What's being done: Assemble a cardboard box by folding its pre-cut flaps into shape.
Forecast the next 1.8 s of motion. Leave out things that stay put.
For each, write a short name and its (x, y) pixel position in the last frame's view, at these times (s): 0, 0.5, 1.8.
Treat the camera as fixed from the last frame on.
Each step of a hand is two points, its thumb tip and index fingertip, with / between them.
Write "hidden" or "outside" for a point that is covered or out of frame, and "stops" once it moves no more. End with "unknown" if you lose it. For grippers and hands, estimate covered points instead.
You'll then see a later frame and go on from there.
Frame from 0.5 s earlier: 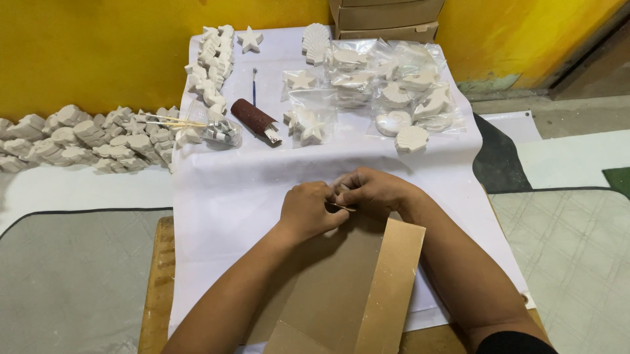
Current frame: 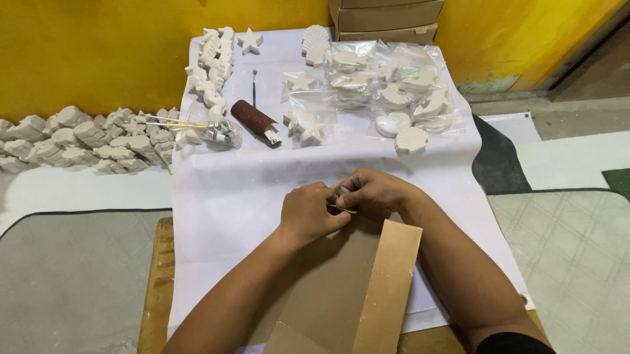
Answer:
left hand: (349, 215)/(332, 206) (347, 217)/(318, 214) (339, 211)/(326, 213)
right hand: (331, 210)/(349, 210) (333, 206)/(347, 207) (342, 202)/(348, 208)

